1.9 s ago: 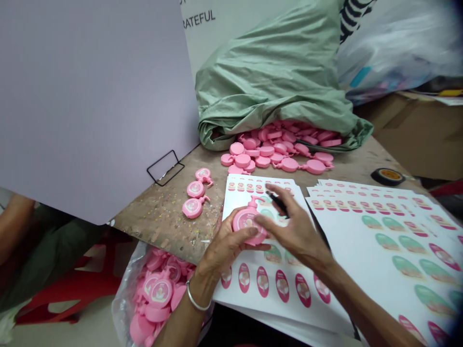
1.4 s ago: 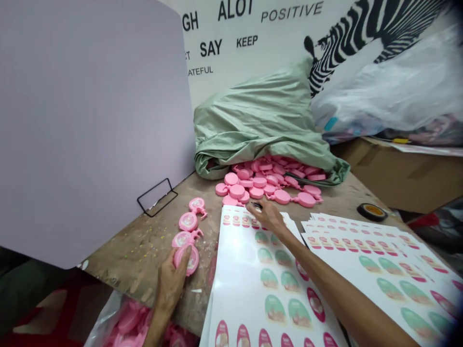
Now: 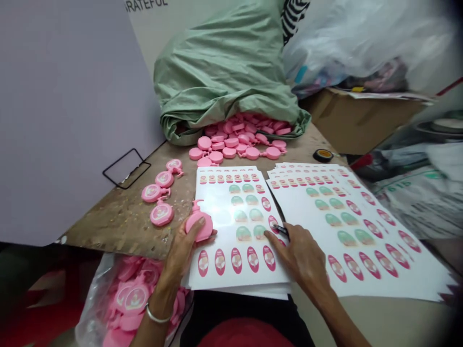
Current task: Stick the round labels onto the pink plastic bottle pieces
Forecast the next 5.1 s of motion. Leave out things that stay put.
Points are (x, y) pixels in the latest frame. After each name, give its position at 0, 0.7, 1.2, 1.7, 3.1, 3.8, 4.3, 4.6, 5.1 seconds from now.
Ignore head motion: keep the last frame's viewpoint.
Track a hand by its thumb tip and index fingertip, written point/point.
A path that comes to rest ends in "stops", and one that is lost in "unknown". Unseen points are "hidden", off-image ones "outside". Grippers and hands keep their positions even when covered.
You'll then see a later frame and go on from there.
pink plastic bottle piece: (199, 227) (199, 225) (199, 225) (212, 223) (207, 212) (218, 221) stops
white sticker sheet: (233, 222) (235, 221) (297, 211) (332, 214) (311, 214) stops
black tweezers: (281, 230) (273, 222) (356, 215) (388, 213) (253, 220) (241, 214) stops
round pink label: hidden hidden hidden hidden (228, 224) (218, 220) stops
left hand: (206, 219)/(206, 217) (210, 220)/(204, 214) (211, 218)/(206, 213) (219, 211)/(218, 211) (209, 203)/(212, 201) (205, 202)/(222, 201) (204, 201)/(219, 200) stops
right hand: (270, 233)/(280, 228) (274, 223)/(276, 223) (335, 210)/(336, 219) (362, 206)/(365, 209) (239, 221)/(240, 217) (229, 215)/(225, 209) stops

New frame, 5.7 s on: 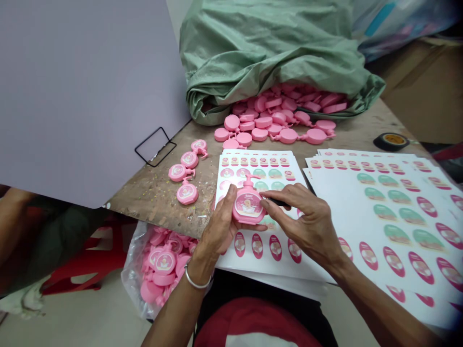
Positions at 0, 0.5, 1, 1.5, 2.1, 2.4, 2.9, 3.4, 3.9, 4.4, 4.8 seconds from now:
pink plastic bottle piece: (248, 205) (249, 205) (247, 207) (246, 210) (243, 210) (248, 211) (249, 211) (218, 206) (208, 185) (230, 204) (234, 207)
black tweezers: (278, 202) (278, 201) (277, 201) (290, 181) (284, 192) (281, 201) (279, 203) (284, 183) (228, 162) (243, 185) (273, 173)
round pink label: (249, 204) (250, 204) (248, 206) (246, 209) (243, 209) (248, 210) (249, 210) (220, 205) (208, 184) (230, 203) (234, 206)
left hand: (236, 185)/(252, 185) (245, 191)/(257, 188) (257, 207)/(255, 194) (257, 223)/(254, 198) (227, 192)/(251, 192) (233, 191)/(254, 192) (235, 191)/(257, 191) (225, 193)/(226, 193) (194, 173)/(209, 172) (220, 182)/(231, 178) (221, 185)/(245, 188)
right hand: (263, 201)/(259, 195) (264, 201)/(260, 194) (267, 201)/(269, 192) (267, 180)/(272, 170) (280, 190)/(272, 186) (274, 201)/(271, 199) (272, 205)/(269, 202) (272, 181)/(271, 180) (225, 158)/(224, 163) (237, 186)/(235, 187) (261, 180)/(263, 178)

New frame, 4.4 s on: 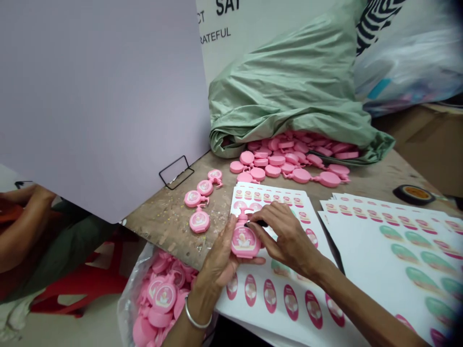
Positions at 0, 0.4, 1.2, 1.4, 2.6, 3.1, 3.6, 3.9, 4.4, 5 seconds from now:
pink plastic bottle piece: (245, 240) (248, 245) (264, 250) (267, 252) (270, 267) (268, 264) (269, 263) (269, 263) (268, 261) (267, 256)
black tweezers: (259, 223) (289, 215) (289, 251) (289, 250) (293, 239) stops
round pink label: (245, 239) (248, 243) (264, 248) (266, 250) (270, 266) (270, 263) (270, 263) (270, 263) (269, 260) (268, 255)
left hand: (237, 216)/(246, 213) (237, 219)/(260, 225) (253, 222)/(276, 233) (256, 222)/(274, 233) (267, 238)/(282, 250) (265, 236)/(284, 253) (261, 231)/(285, 252) (261, 230)/(286, 254) (256, 227)/(283, 252) (279, 258)/(273, 241)
right hand: (254, 224)/(252, 225) (278, 221)/(279, 219) (278, 247)/(270, 240) (276, 244)/(273, 245) (271, 258)/(274, 266) (270, 260)/(273, 264) (270, 259)/(273, 263) (269, 259)/(273, 263) (269, 258)/(274, 263) (278, 253)/(272, 257)

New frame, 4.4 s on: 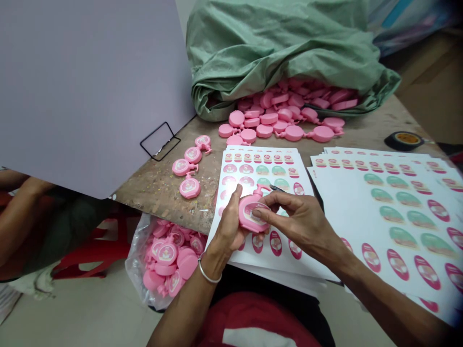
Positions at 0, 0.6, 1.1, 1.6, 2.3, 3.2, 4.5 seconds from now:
pink plastic bottle piece: (253, 213) (252, 208) (255, 210) (254, 208) hidden (212, 163) (212, 163)
pink plastic bottle piece: (248, 135) (248, 135) (248, 135) (248, 135) (245, 129) (217, 196) (232, 175)
black tweezers: (278, 189) (278, 189) (278, 189) (278, 189) (278, 189) (287, 185) (280, 183)
left hand: (242, 185)/(269, 204) (263, 207)/(259, 195) (266, 213)/(267, 203) (267, 218)/(265, 200) unknown
right hand: (253, 209)/(258, 214) (262, 204)/(257, 208) (293, 186)/(310, 150) (280, 175)/(275, 180) (246, 138)/(246, 125) (283, 191)/(283, 187) (264, 185)/(263, 185)

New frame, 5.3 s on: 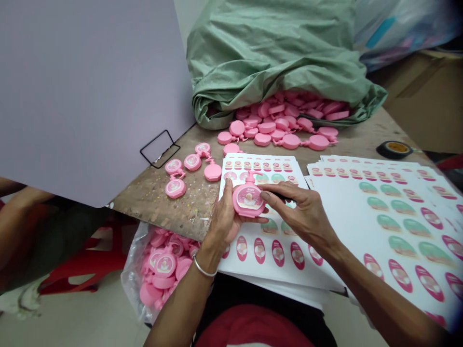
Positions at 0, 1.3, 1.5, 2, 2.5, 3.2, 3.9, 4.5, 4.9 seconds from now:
pink plastic bottle piece: (213, 173) (213, 173) (213, 173) (213, 173) (213, 173) (210, 170) (249, 182) (253, 182) (248, 178)
pink plastic bottle piece: (248, 200) (248, 199) (248, 199) (248, 198) (250, 205) (194, 197) (212, 205) (228, 208) (222, 192)
black tweezers: (276, 194) (276, 193) (276, 194) (276, 193) (268, 175) (213, 163) (255, 175) (263, 178) (255, 172)
round pink label: (250, 199) (249, 197) (249, 197) (249, 197) (249, 204) (192, 195) (211, 204) (228, 208) hidden
left hand: (230, 178)/(255, 186) (228, 177)/(251, 180) (229, 177)/(253, 180) (234, 177)/(257, 183) (263, 211)/(258, 193) (184, 186)/(192, 186) (197, 192)/(218, 192) (218, 193)/(234, 198) unknown
right hand: (261, 195)/(256, 188) (261, 195)/(256, 187) (262, 194)/(256, 187) (261, 194)/(256, 186) (248, 190)/(262, 158) (207, 178)/(217, 166) (245, 188)/(257, 174) (254, 190)/(260, 176) (245, 187)/(252, 171)

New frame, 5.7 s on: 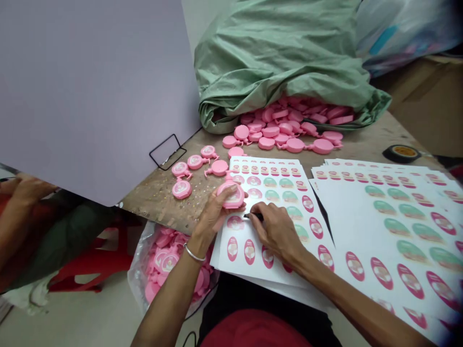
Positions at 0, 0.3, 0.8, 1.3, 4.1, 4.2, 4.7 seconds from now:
pink plastic bottle piece: (231, 195) (237, 198) (237, 196) (248, 205) (211, 201) stops
pink plastic bottle piece: (236, 152) (236, 152) (236, 152) (236, 152) (266, 191) (267, 208) (269, 224)
black tweezers: (254, 217) (251, 217) (250, 223) (281, 201) hidden (303, 214) (306, 232)
round pink label: (236, 223) (236, 223) (235, 223) (253, 202) (211, 199) stops
round pink label: hidden hidden hidden hidden hidden (283, 195) (303, 209)
left hand: (236, 186)/(238, 185) (243, 188)/(246, 188) (243, 187)/(245, 188) (231, 183)/(253, 190) (273, 193)/(271, 184) (286, 213)/(281, 199) (283, 217)/(281, 210)
right hand: (253, 213)/(253, 215) (250, 216)/(251, 220) (243, 223)/(249, 224) (267, 201)/(261, 193) unknown

